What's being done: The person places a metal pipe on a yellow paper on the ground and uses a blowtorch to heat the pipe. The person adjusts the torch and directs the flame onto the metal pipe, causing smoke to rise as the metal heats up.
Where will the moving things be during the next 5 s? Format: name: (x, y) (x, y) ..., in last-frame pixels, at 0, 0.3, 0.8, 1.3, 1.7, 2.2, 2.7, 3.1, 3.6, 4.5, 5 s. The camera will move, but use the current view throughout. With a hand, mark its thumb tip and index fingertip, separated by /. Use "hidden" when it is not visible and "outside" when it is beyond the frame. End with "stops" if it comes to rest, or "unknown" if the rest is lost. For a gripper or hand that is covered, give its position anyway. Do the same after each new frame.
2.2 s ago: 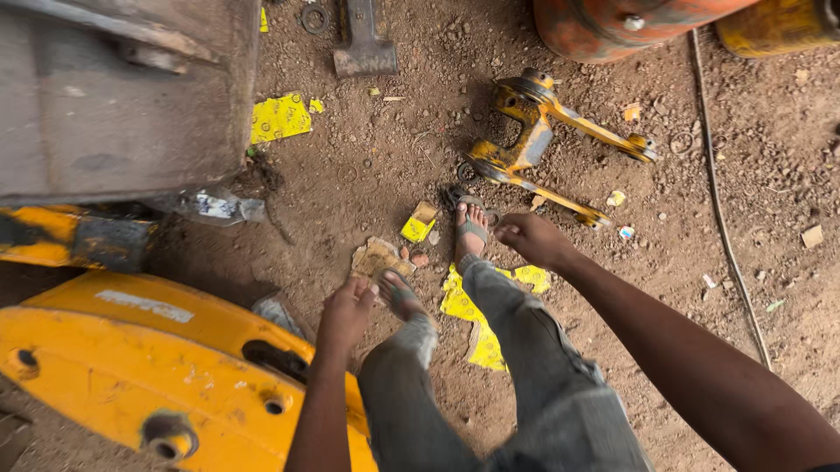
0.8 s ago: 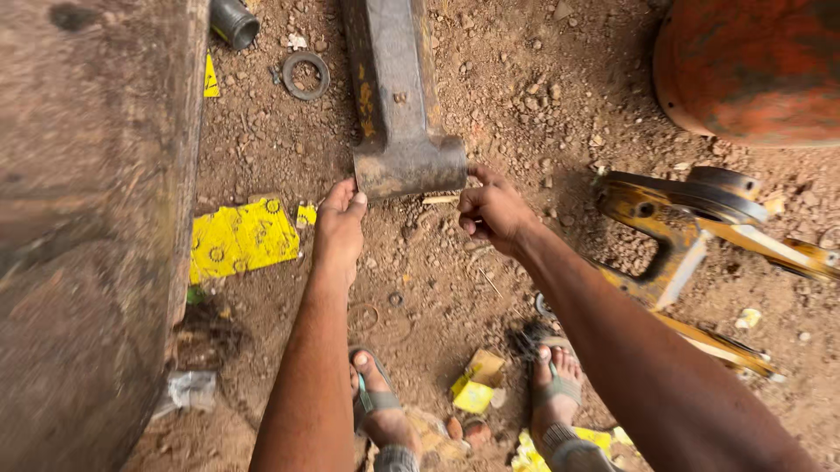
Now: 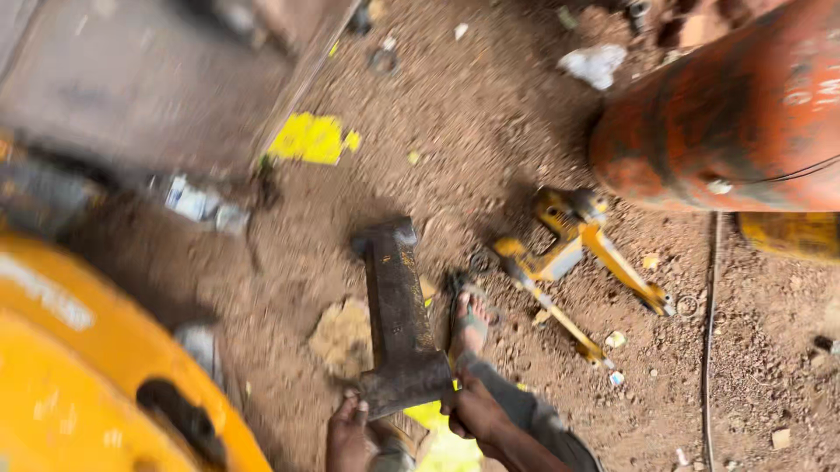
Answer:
grey and yellow metal link with pipe ends: (399, 315) (372, 396) outside outside outside outside stops
left hand: (365, 396)/(365, 394) outside outside outside outside outside outside outside outside outside outside
right hand: (448, 408)/(450, 371) outside/(450, 447) outside outside outside (526, 469)/(521, 456) (521, 456)/(518, 436) outside/(484, 458) outside outside/(484, 463) (482, 467)/(484, 456)

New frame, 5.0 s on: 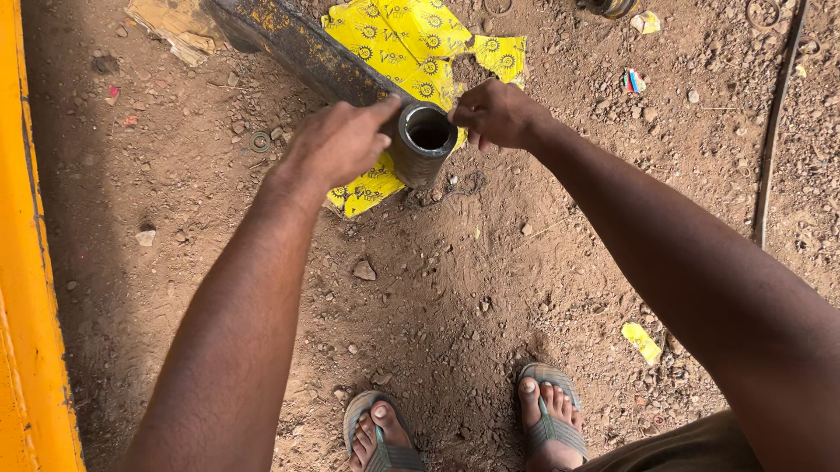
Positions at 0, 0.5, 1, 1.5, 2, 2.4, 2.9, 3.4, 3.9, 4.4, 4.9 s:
grey and yellow metal link with pipe ends: (312, 60) (321, 71) (285, 88) (258, 162) (238, 159) (241, 172) (251, 202) (211, 165) (217, 147) (260, 144) (230, 150)
left hand: (383, 144)/(391, 112) (326, 140)/(308, 132) (347, 110)/(314, 118) (271, 182)/(259, 175) (306, 191)/(311, 143) (332, 213)/(337, 180) (316, 223)/(318, 219) (302, 150)/(300, 130) (309, 157)/(305, 113) (389, 142)/(388, 110) (391, 169)/(374, 142)
right hand: (452, 114)/(458, 125) (433, 163)/(437, 123) (402, 205)/(419, 156) (396, 158)/(411, 147) (388, 221)/(390, 207) (384, 238)/(389, 233) (382, 274)/(386, 268) (399, 169)/(396, 156) (481, 117)/(479, 106) (473, 108)/(459, 86) (420, 150)/(404, 127)

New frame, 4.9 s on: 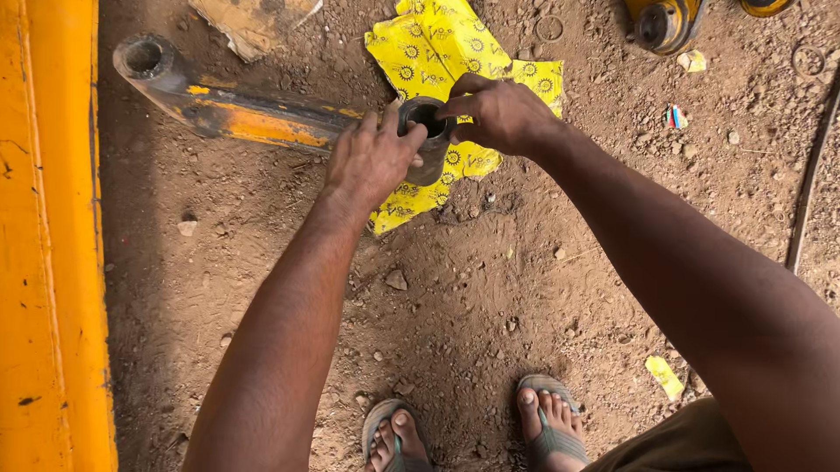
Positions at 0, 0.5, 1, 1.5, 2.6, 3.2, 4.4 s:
left hand: (421, 158)/(408, 132) (425, 154)/(401, 121) (314, 152)/(283, 119) (365, 169)/(355, 140) (373, 163)/(402, 114) (379, 154)/(404, 111) (325, 160)/(323, 145)
right hand: (451, 142)/(437, 119) (446, 140)/(440, 122) (457, 121)/(455, 87) (471, 124)/(469, 89) (460, 133)/(447, 97) (458, 139)/(439, 91) (495, 109)/(482, 79)

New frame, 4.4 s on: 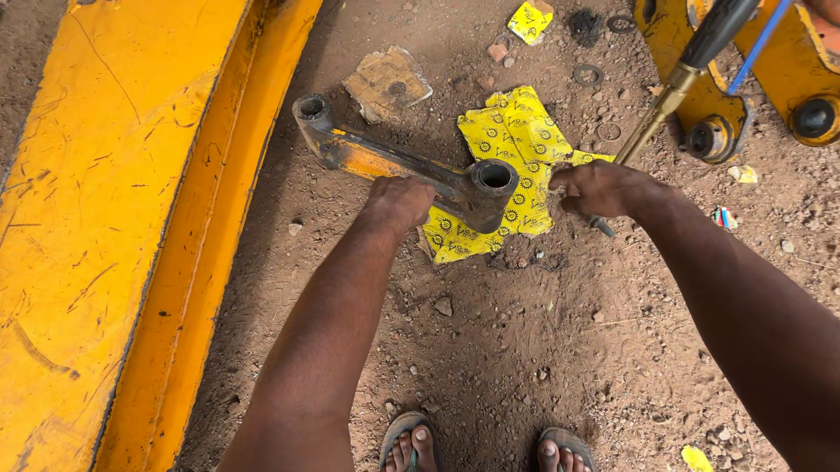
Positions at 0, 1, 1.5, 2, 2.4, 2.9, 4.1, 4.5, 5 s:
brass gas torch with black handle: (676, 85) (699, 104) (688, 102) (696, 128) (705, 155) (717, 205) (588, 318) (603, 245) (507, 257)
left hand: (420, 213)/(420, 203) (457, 220)/(447, 199) (585, 230)/(582, 216) (586, 245)/(580, 229) (599, 227)/(603, 213) (629, 262)/(640, 183) (580, 305)/(571, 305) (614, 255)/(580, 258) (274, 72)/(279, 93)
right hand: (558, 201)/(552, 180) (838, 5)/outside outside outside (806, 15)/(787, 23) outside (734, 396)/(743, 369) (671, 376)/(564, 324) (545, 318)/(518, 303)

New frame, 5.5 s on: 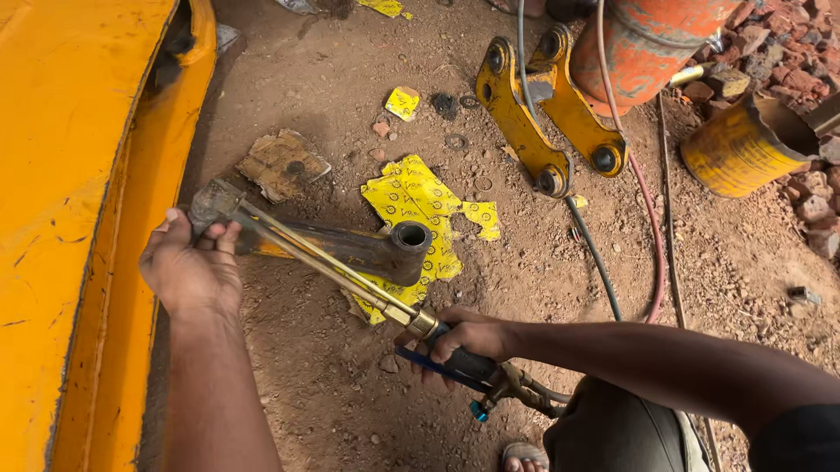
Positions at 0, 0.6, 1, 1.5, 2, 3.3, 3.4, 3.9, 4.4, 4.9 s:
brass gas torch with black handle: (387, 304) (406, 310) (393, 316) (399, 312) (400, 302) (409, 301) (410, 302) (413, 302) (416, 307) (418, 310)
left hand: (169, 212)/(178, 209) (182, 211)/(199, 206) (180, 211)/(175, 212) (189, 204)/(203, 223) (193, 195)/(218, 217) (186, 190)/(211, 205) (183, 189)/(214, 205) (182, 192)/(217, 195) (220, 219)/(241, 228) (211, 221)/(234, 238)
right hand: (441, 360)/(401, 348) (447, 382)/(413, 379) (449, 397)/(428, 394) (450, 384)/(421, 381) (457, 383)/(423, 372) (465, 380)/(427, 365) (466, 381)/(428, 365) (467, 382)/(434, 368) (465, 374)/(439, 358) (468, 381)/(444, 371)

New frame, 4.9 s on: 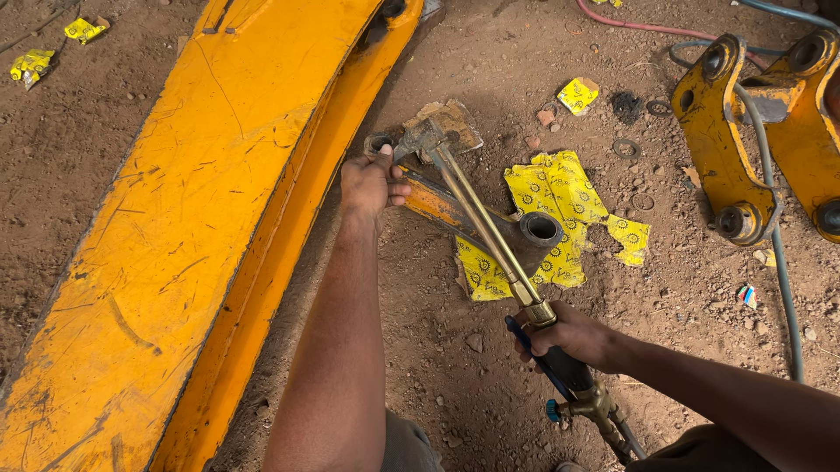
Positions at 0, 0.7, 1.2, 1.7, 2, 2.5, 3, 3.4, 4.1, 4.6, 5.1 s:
left hand: (384, 150)/(394, 168) (380, 159)/(390, 162) (379, 154)/(392, 159) (384, 149)/(393, 150) (406, 149)/(400, 154) (403, 157)/(398, 157) (404, 156)/(392, 156) (400, 154)/(394, 144) (411, 148)/(395, 144) (404, 149)/(392, 144) (397, 150)/(389, 147)
right hand: (538, 353)/(518, 342) (536, 350)/(518, 334) (538, 348)/(516, 326) (538, 346)/(514, 321) (538, 347)/(517, 327) (538, 347)/(519, 334) (536, 348)/(520, 335) (537, 349)/(511, 328) stops

